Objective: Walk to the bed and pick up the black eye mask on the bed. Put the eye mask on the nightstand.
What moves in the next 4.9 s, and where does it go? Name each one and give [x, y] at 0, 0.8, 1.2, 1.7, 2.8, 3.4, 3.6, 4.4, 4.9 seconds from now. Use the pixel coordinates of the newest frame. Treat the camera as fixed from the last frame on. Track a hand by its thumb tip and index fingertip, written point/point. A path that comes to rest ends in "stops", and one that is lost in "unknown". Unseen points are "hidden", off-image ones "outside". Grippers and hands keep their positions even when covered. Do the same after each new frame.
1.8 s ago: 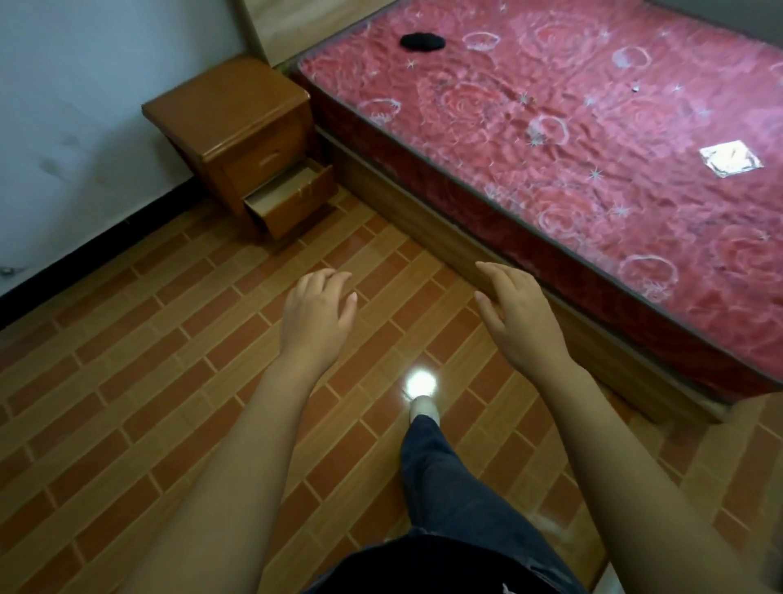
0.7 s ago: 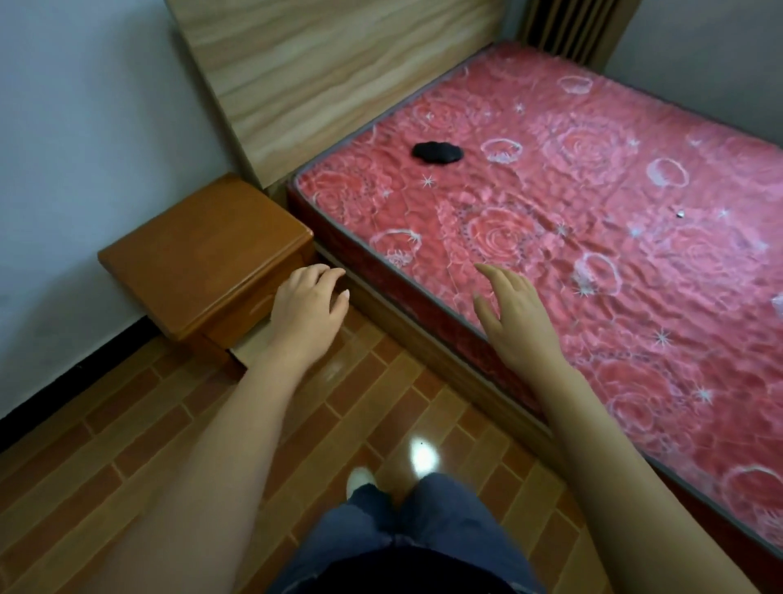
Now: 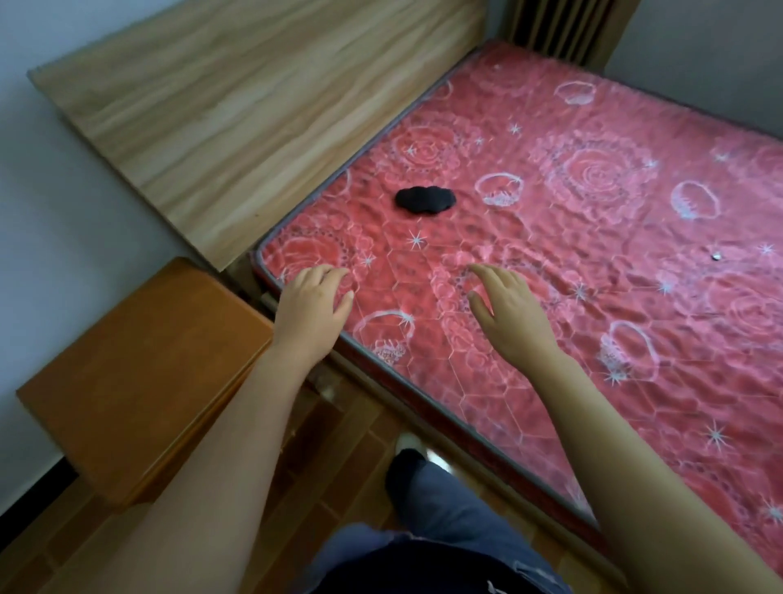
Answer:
black eye mask: [425, 200] [425, 200] [425, 200] [425, 200] [438, 204] [480, 159] [492, 122] [547, 50] [504, 51]
left hand: [349, 291]/[344, 270] [387, 226]/[387, 209] [393, 250]/[393, 231] [402, 262]/[391, 231] [400, 267]/[389, 235] [426, 177]/[424, 175] [444, 113]/[448, 122] [549, 16]/[554, 38] [515, 40]/[511, 36]
right hand: [473, 293]/[473, 264] [459, 226]/[463, 209] [438, 248]/[440, 236] [433, 239]/[438, 230] [447, 219]/[448, 215] [493, 182]/[493, 175] [511, 149]/[510, 141] [541, 90]/[541, 81] [569, 62]/[576, 66]

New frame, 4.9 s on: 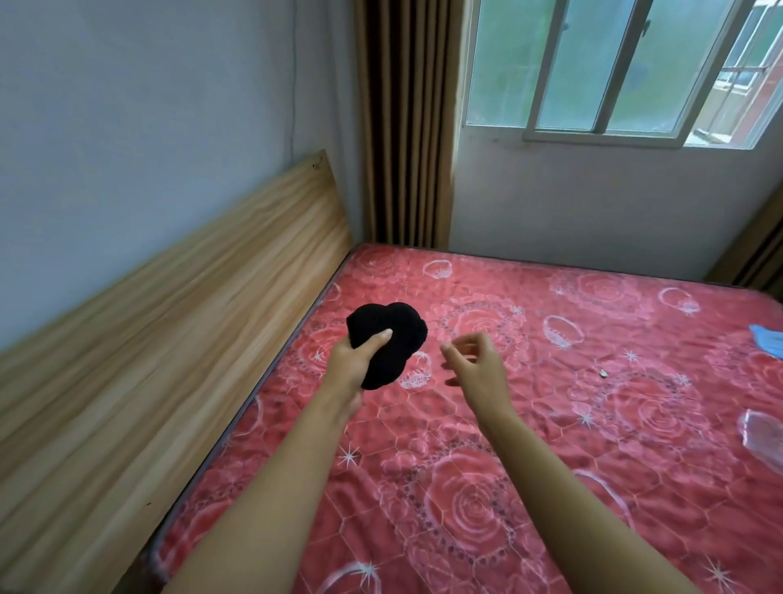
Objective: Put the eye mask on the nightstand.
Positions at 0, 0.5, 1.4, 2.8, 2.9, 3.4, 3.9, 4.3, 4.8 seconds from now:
black eye mask: [387, 342] [362, 347] [152, 455] outside outside outside outside outside outside
left hand: [392, 332]/[387, 324] [364, 340]/[362, 328] [149, 439]/[137, 437] outside outside outside outside outside outside
right hand: [443, 343]/[449, 343] [417, 348]/[408, 353] [289, 380]/[281, 382] outside outside outside outside outside outside

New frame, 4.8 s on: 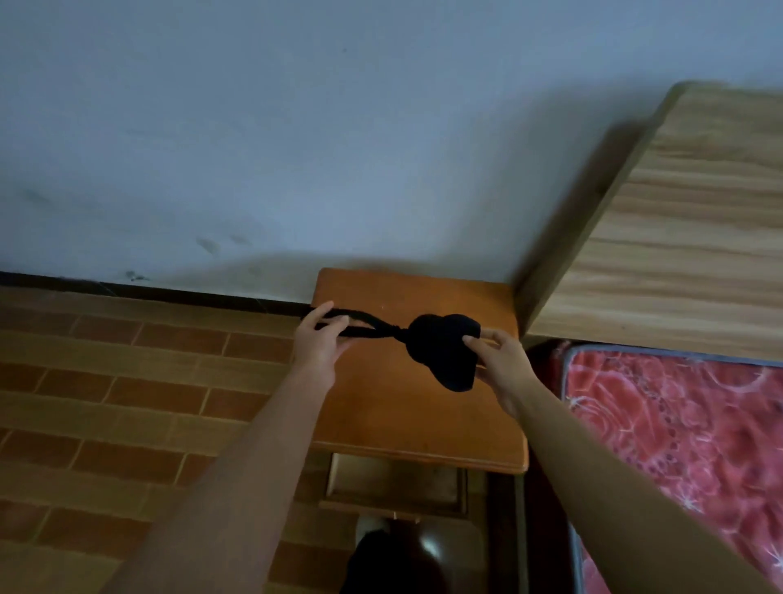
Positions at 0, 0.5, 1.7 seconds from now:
black eye mask: [440, 347] [419, 335] [425, 338]
left hand: [347, 324]/[337, 306] [358, 323]/[353, 306] [371, 360]/[344, 329]
right hand: [463, 338]/[465, 333] [436, 324]/[443, 322] [453, 362]/[463, 347]

